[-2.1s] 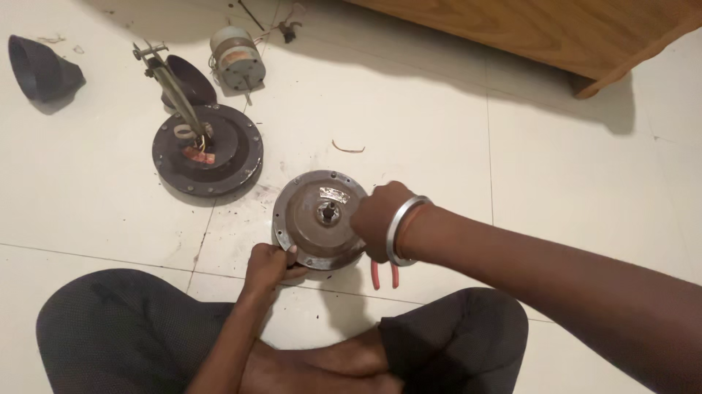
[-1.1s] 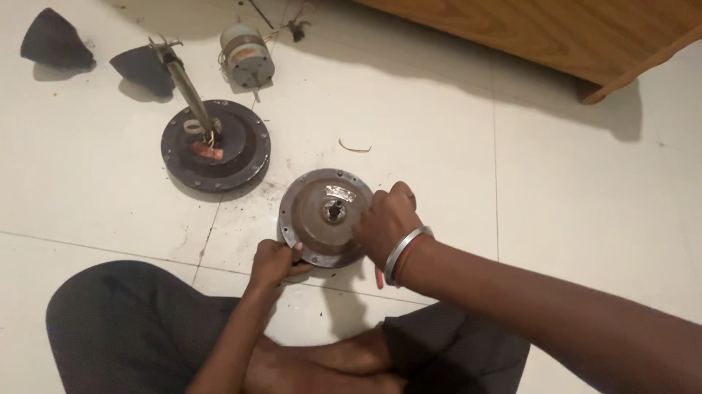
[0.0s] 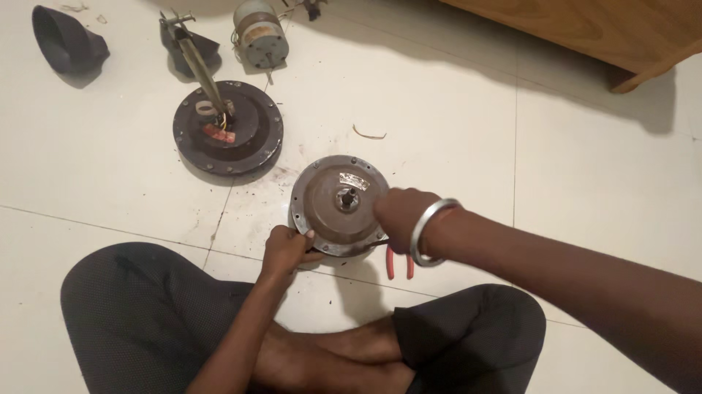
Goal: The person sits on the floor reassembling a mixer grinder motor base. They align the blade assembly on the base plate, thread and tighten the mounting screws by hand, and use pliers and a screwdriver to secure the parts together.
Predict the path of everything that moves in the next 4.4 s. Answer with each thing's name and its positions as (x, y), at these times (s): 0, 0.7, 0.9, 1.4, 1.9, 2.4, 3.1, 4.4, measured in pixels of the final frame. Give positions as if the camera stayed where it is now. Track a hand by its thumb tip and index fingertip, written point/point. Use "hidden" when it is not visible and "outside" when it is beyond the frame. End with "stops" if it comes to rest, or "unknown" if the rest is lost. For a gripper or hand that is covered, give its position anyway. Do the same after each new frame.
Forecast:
black loop-handled screwdriver: (381, 242) (386, 245) (374, 243) (375, 256) (449, 223) (424, 224) (418, 223) (420, 232)
left hand: (311, 232)/(311, 248) (313, 231)/(315, 241) (313, 231)/(316, 238) (316, 230)/(319, 237) (359, 251)/(364, 246) (357, 253)/(364, 241) (354, 254)/(352, 252) (356, 246)/(354, 245)
right hand: (400, 240)/(400, 234) (406, 249)/(414, 262) (412, 251)/(415, 249) (401, 264)/(394, 255) (448, 239)/(456, 237) (423, 233)/(426, 234) (416, 234)/(422, 232) (391, 242)/(395, 231)

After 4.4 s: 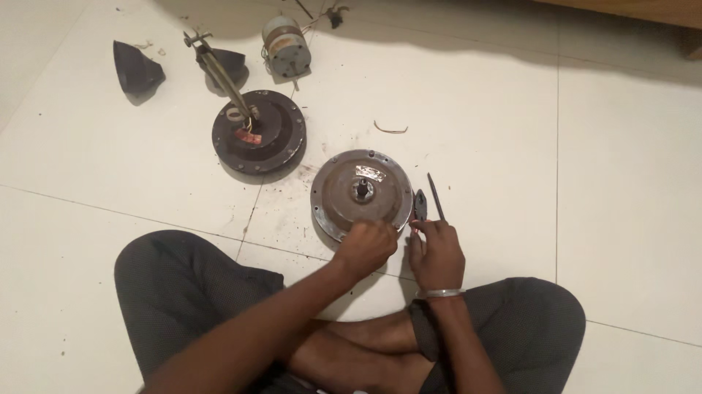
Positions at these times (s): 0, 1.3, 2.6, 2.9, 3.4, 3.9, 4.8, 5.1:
small metal screw: hidden (401, 229) (379, 237) (378, 238) (381, 237) (385, 235) hidden hidden
left hand: (382, 241)/(380, 240) (382, 241)/(380, 233) (313, 206)/(315, 225) (322, 212)/(323, 225) (323, 216)/(326, 231) (327, 220)/(328, 239) (321, 215)/(330, 232) (341, 235)/(348, 249)
right hand: (413, 234)/(417, 223) (406, 233)/(405, 225) (384, 241)/(385, 234) (388, 249)/(380, 235) (389, 247)/(381, 237) (387, 231)/(389, 230) (404, 225)/(407, 218) (423, 215)/(418, 204)

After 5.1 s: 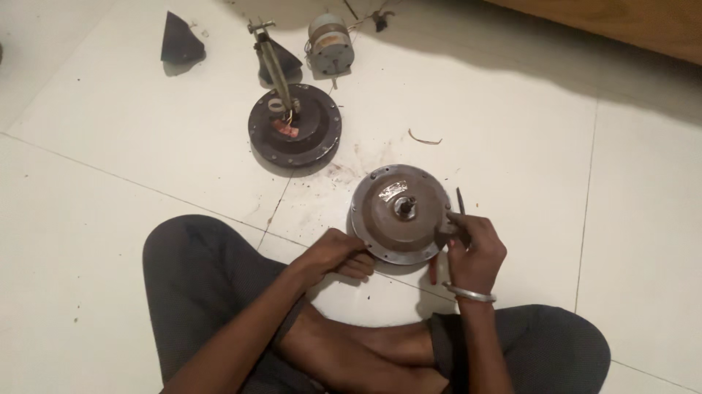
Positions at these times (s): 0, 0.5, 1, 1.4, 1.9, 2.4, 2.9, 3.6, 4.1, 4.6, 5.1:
left hand: (366, 240)/(369, 255) (384, 255)/(375, 273) (383, 256)/(376, 273) (383, 257)/(375, 273) (381, 256)/(372, 273) stops
right hand: (454, 230)/(451, 219) (404, 260)/(408, 251) (403, 262)/(409, 258) (401, 259)/(411, 265) (405, 264)/(409, 254) (405, 260)/(415, 256) (403, 263)/(412, 267) (401, 260)/(407, 261) (399, 260)/(408, 262) (402, 263)/(410, 263) (405, 264)/(411, 258)

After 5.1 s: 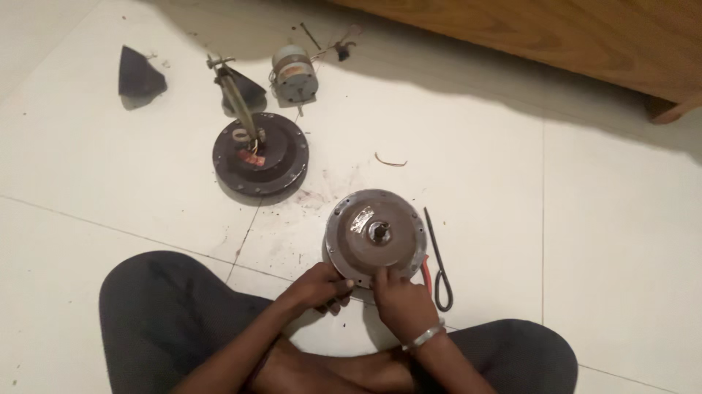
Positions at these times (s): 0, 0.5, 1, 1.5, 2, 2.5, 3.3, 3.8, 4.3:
left hand: (353, 282)/(345, 297) (351, 284)/(345, 299) (350, 285)/(342, 301) (351, 285)/(343, 299) (352, 284)/(344, 298) (355, 284)/(347, 297) (355, 287)/(336, 280) stops
right hand: (379, 287)/(385, 281) (381, 291)/(386, 290) (386, 295)/(391, 296) (381, 289)/(384, 289) (388, 292)/(392, 289) (383, 289)/(394, 293) (384, 288)/(391, 290) (378, 281)/(388, 298) (384, 289)/(384, 282)

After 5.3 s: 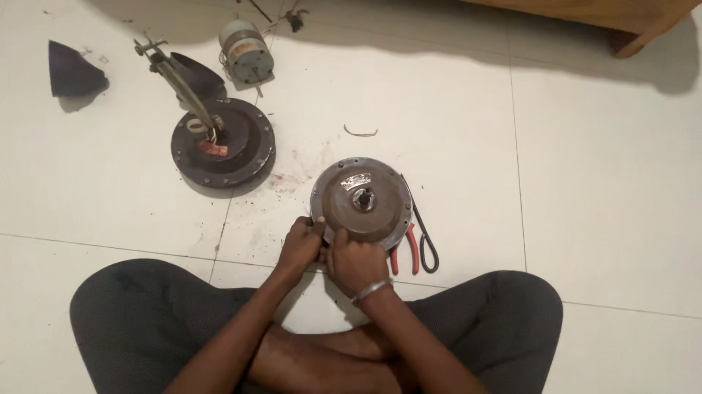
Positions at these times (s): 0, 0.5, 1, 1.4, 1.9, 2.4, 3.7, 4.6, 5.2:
round brown metal motor housing: (361, 205) (356, 188) (354, 181) (354, 181) (353, 182) (353, 183) (350, 180) (353, 182) (359, 183)
black loop-handled screwdriver: (421, 223) (421, 223) (421, 225) (434, 227) (417, 230) (411, 228) hidden (366, 215) hidden
left hand: (321, 219)/(320, 229) (323, 214)/(327, 226) (338, 231)/(336, 241) (348, 214)/(355, 234) (344, 220)/(351, 234) (339, 219)/(344, 235) (361, 232)/(354, 221) (357, 235)/(364, 230) (349, 233)/(360, 218)
right hand: (331, 247)/(344, 247) (343, 236)/(352, 234) (418, 230)/(443, 229) (427, 237)/(438, 243) (426, 237)/(427, 228) (416, 236)/(415, 230) (367, 219)/(375, 219) (395, 234)/(404, 220) (391, 206)/(395, 209)

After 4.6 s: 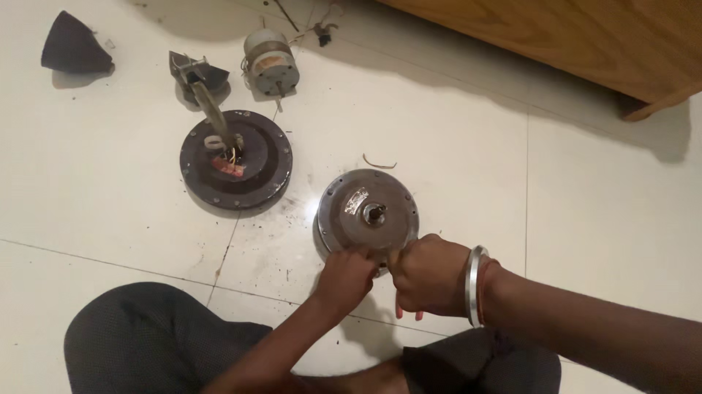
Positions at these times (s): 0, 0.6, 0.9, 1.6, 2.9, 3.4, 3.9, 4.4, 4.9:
black loop-handled screwdriver: (387, 267) hidden hidden (411, 253) hidden hidden (387, 264) (388, 264) (406, 262)
left hand: (365, 273)/(372, 269) (357, 271)/(370, 256) (335, 254)/(329, 235) (344, 221)/(337, 238) (341, 226)/(334, 239) (338, 245)/(337, 254) (345, 240)/(345, 245) (347, 243)/(346, 249) (353, 237)/(357, 242)
right hand: (412, 288)/(423, 275) (414, 261)/(417, 264) (421, 260)/(424, 265) (426, 268)/(408, 249) (384, 288)/(389, 288) (408, 295)/(414, 295) (424, 278)/(432, 282) (421, 269)/(429, 272) (427, 279)/(406, 264)

